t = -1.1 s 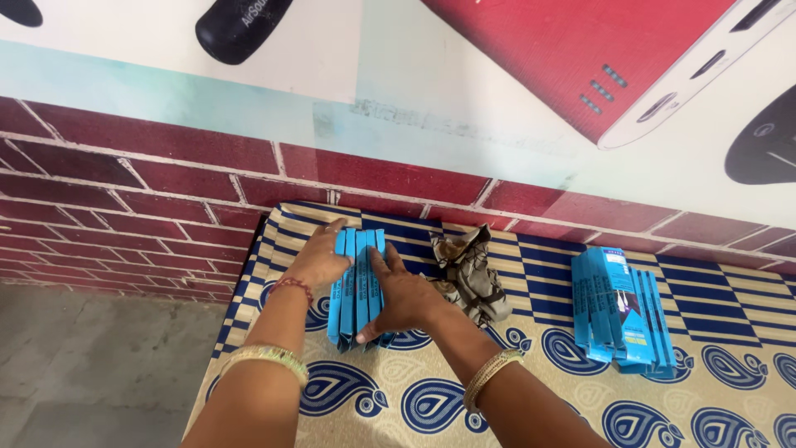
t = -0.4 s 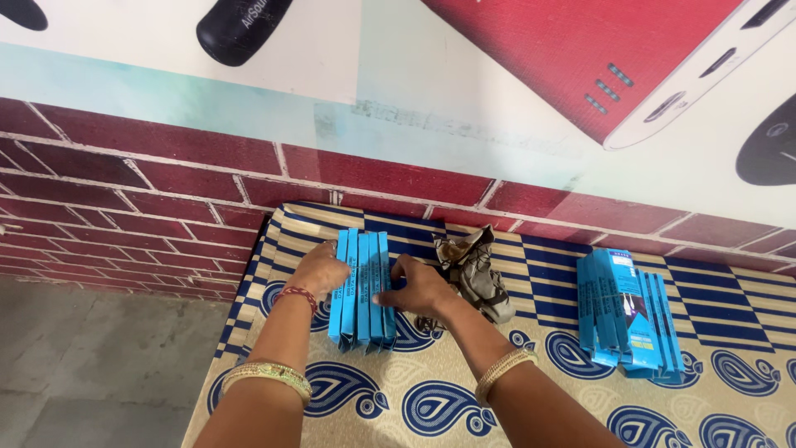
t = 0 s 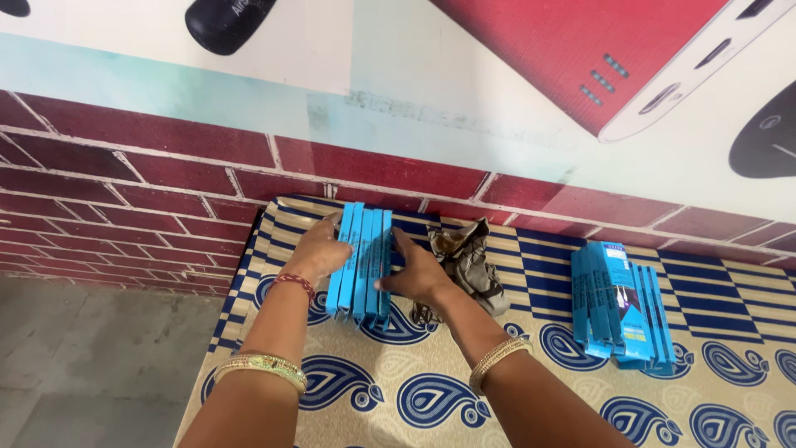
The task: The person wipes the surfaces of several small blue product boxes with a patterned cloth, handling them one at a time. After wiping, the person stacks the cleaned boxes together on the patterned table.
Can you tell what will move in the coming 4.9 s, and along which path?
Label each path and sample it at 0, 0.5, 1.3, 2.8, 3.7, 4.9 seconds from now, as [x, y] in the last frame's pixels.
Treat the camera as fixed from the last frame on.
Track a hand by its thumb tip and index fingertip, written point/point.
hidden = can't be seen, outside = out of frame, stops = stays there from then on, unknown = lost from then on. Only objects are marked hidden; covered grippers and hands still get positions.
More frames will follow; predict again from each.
bunch of five blue boxes: [362, 264] [369, 254] [369, 253] [366, 254] [367, 240] [378, 214]
left hand: [348, 250]/[339, 213] [353, 311]/[350, 225] [358, 313]/[346, 227] [361, 314]/[347, 245] [362, 228]/[331, 217] [362, 243]/[353, 209]
right hand: [377, 291]/[398, 226] [386, 275]/[400, 219] [382, 278]/[398, 247] [385, 280]/[394, 249] [384, 236]/[402, 226] [376, 243]/[401, 189]

